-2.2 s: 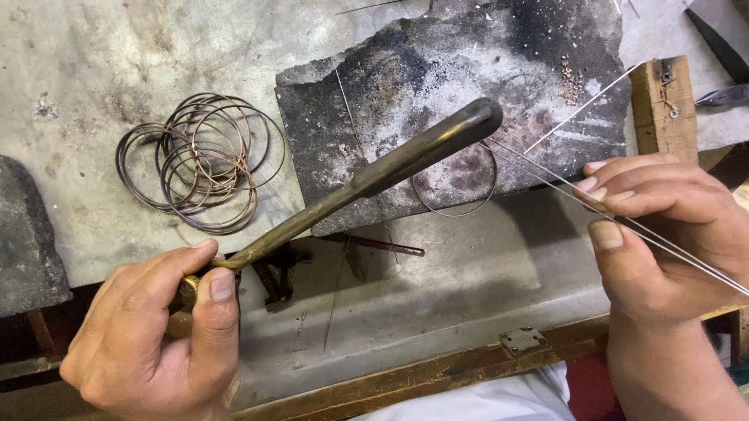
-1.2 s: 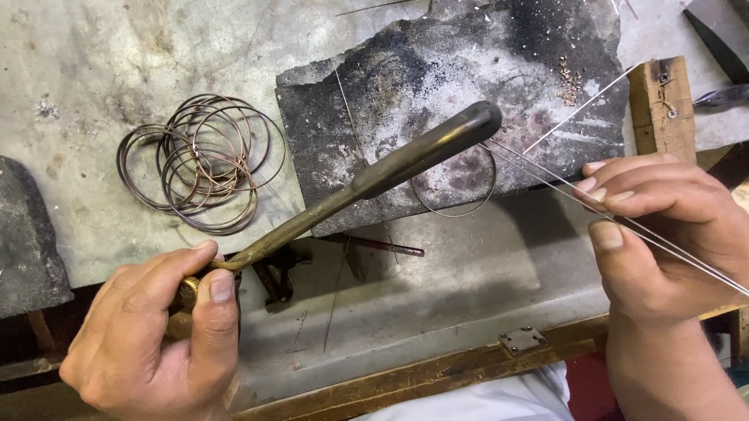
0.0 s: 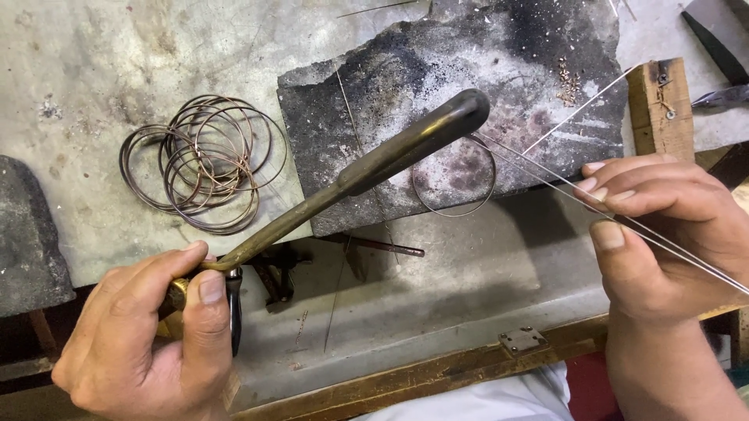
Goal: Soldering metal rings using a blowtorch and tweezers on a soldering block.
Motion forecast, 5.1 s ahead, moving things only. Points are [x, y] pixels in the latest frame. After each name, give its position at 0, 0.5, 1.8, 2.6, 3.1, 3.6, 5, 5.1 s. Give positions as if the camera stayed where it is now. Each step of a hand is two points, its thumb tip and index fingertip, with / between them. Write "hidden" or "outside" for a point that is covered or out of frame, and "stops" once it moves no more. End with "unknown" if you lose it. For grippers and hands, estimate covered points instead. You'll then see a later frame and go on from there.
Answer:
brass blowtorch: [332, 192] [285, 172] [277, 164] [283, 169] [325, 192] [315, 192] [278, 170] [279, 170]
long steel tweezers: [623, 220] [629, 228] [635, 270] [634, 228] [659, 215] [648, 223] [688, 167] [696, 145]
thin metal ring: [453, 175] [453, 175] [450, 173] [450, 146] [494, 145] [505, 155] [455, 174] [455, 174]
left hand: [203, 266]/[195, 248] [176, 267]/[170, 246] [170, 267]/[168, 247] [170, 269]/[169, 248] [198, 275]/[193, 257] [190, 276]/[185, 258] [164, 274]/[164, 253] [162, 275]/[162, 254]
right hand: [602, 219]/[619, 206] [610, 225]/[629, 210] [598, 237]/[611, 239] [597, 202]/[610, 191] [648, 216]/[650, 202] [648, 229]/[645, 213] [623, 175]/[603, 145] [629, 158]/[600, 136]

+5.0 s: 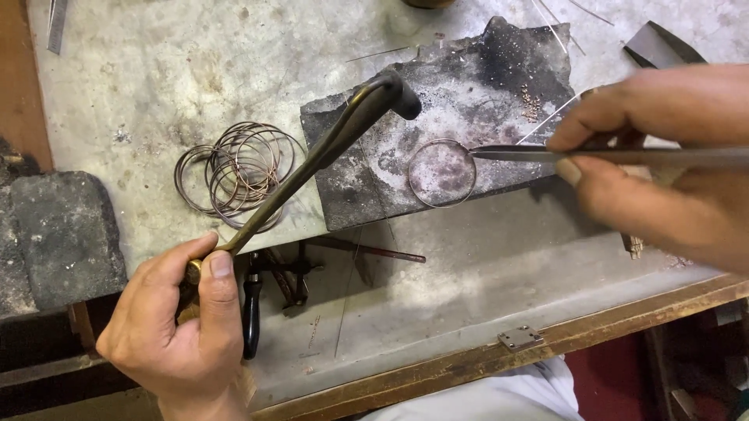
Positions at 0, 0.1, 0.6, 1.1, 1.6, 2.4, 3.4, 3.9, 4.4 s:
brass blowtorch: [302, 174] [302, 174] [308, 183] [308, 178] [307, 176] [299, 178] [218, 159] [151, 137] [151, 129]
long steel tweezers: [614, 156] [617, 139] [625, 197] [613, 226] [611, 218] [707, 172] [548, 249] [384, 196] [345, 221]
thin metal ring: [441, 173] [441, 173] [465, 169] [495, 199] [498, 190] hidden outside stops
left hand: [213, 252]/[211, 239] [211, 253]/[210, 240] [213, 256]/[210, 242] [213, 252]/[210, 241] [215, 253]/[210, 239] [212, 253]/[207, 241] [154, 262]/[157, 247] [113, 261]/[113, 249] [111, 255]/[114, 244]
right hand: [569, 165]/[553, 144] [571, 151]/[549, 137] [612, 206]/[611, 185] [622, 243]/[623, 220] [620, 234]/[620, 211] [707, 173]/[700, 152] [496, 233]/[500, 218] [332, 211]/[332, 187] [298, 230]/[299, 212]

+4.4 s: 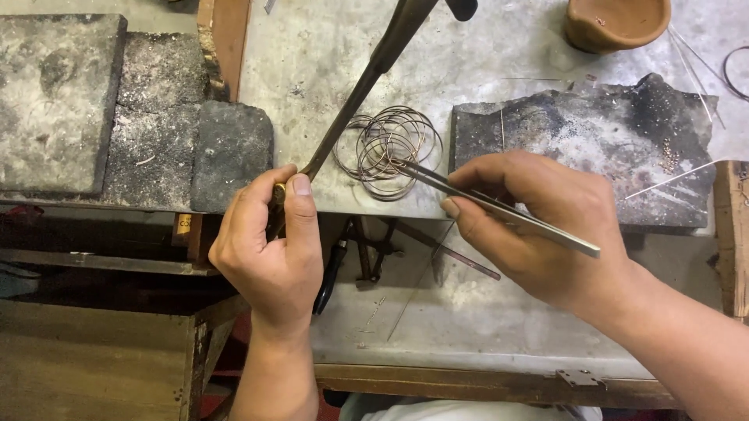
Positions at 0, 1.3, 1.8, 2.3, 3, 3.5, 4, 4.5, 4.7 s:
brass blowtorch: [360, 90] [396, 128] [388, 126] [413, 120] [404, 123] [357, 100] [321, 84] [380, 115] [439, 148]
long steel tweezers: [491, 206] [643, 148] [676, 101] [696, 140] [679, 163] [600, 162] [583, 128] [706, 196] [741, 249]
thin metal ring: hidden [459, 116] [504, 96] [520, 116] [500, 129] [449, 99] [422, 127] [533, 148] [576, 182]
thin metal ring: hidden hidden [459, 117] [468, 120] [462, 119] [425, 108] hidden hidden hidden
left hand: [296, 178]/[293, 171] [315, 184]/[310, 179] [310, 185]/[307, 181] [331, 182]/[325, 176] [324, 182]/[319, 177] [287, 178]/[284, 172] [261, 180]/[258, 174] [304, 184]/[300, 177] [346, 195]/[342, 190]
right hand: [446, 203]/[451, 189] [567, 138]/[566, 131] [662, 97]/[658, 92] [629, 123]/[636, 116] [618, 139]/[622, 134] [561, 142]/[558, 138] [541, 125]/[531, 123] [678, 189]/[679, 176] [691, 224]/[703, 214]

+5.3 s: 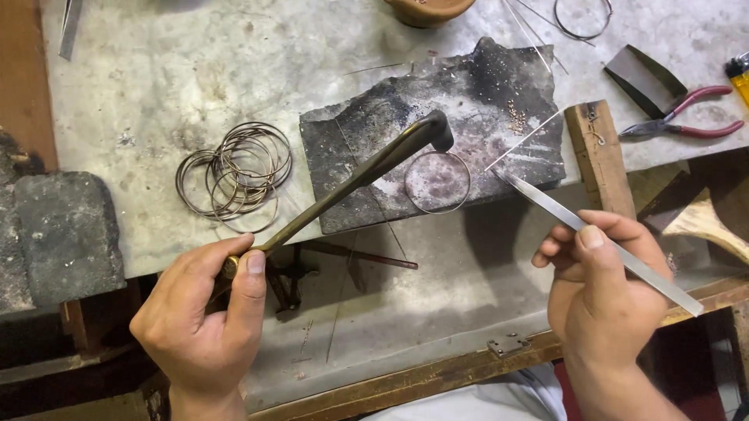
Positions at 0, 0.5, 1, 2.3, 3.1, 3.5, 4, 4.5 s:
brass blowtorch: [343, 191] [335, 195] [330, 193] [350, 197] [343, 197] [350, 207] [335, 204] [351, 209]
long steel tweezers: [597, 242] [588, 236] [588, 239] [582, 218] [589, 240] [579, 244] [577, 235] [580, 230]
thin silver solder wire: [524, 139] [524, 139] [524, 139] [520, 113] [531, 129] [525, 130] [527, 123] [535, 119]
left hand: [250, 251]/[247, 243] [246, 254]/[243, 244] [242, 255]/[240, 244] [266, 248]/[261, 240] [252, 250]/[249, 243] [260, 255]/[254, 249] [239, 257]/[237, 247] [259, 253]/[249, 247]
right hand: [588, 231]/[584, 220] [577, 227]/[576, 219] [586, 234]/[577, 225] [568, 205]/[578, 199] [569, 227]/[583, 224] [558, 228]/[572, 224] [561, 224]/[572, 220] [568, 222]/[577, 214]

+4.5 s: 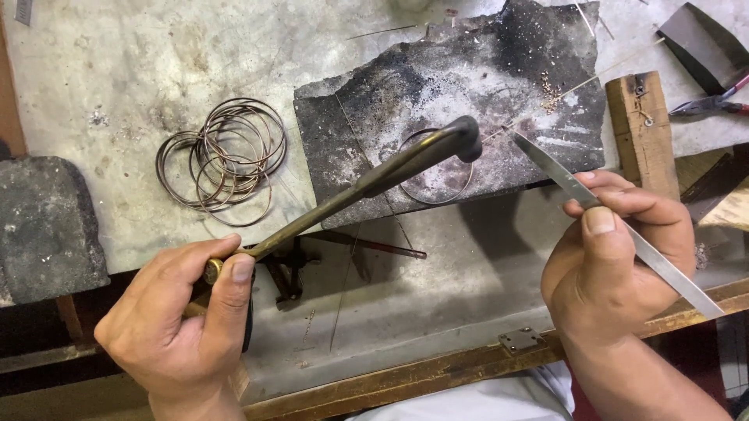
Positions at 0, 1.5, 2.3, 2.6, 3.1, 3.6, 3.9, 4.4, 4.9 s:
brass blowtorch: [346, 198] [338, 193] [338, 194] [277, 178] [256, 186] [231, 188] [242, 188] [294, 184] [267, 188]
long steel tweezers: [614, 223] [603, 225] [605, 226] [641, 242] [645, 232] [644, 186] [653, 194] [651, 192] [632, 175]
thin silver solder wire: [573, 89] [559, 92] [560, 91] [584, 116] [555, 122] stops
left hand: [241, 251]/[230, 243] [230, 251]/[221, 237] [229, 252]/[221, 241] [193, 256]/[188, 236] [187, 254]/[183, 238] [173, 263]/[167, 245] [178, 265]/[170, 242] [201, 255]/[193, 243] [188, 259]/[184, 242]
right hand: [602, 214]/[613, 203] [586, 214]/[602, 209] [587, 213]/[603, 208] [627, 230]/[638, 221] [617, 207]/[641, 198] [614, 162]/[632, 155] [623, 163]/[637, 160] [627, 165]/[636, 160] [607, 149]/[618, 141]

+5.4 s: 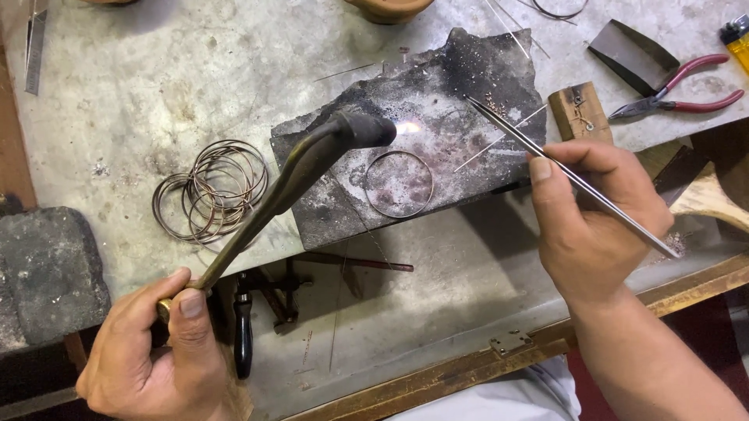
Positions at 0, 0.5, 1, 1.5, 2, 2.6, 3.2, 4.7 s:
brass blowtorch: [258, 219] [282, 225] [291, 227] [306, 225] [308, 225] [302, 228] [295, 228] [305, 229]
long steel tweezers: [571, 175] [561, 221] [563, 219] [562, 219] [562, 220] [560, 219] stops
left hand: [185, 287]/[180, 277] [190, 289]/[184, 274] [195, 289]/[191, 272] [208, 288]/[202, 269] [208, 285]/[204, 269] [203, 288]/[199, 271] stops
right hand: [547, 154]/[554, 149] [533, 211]/[545, 203] stops

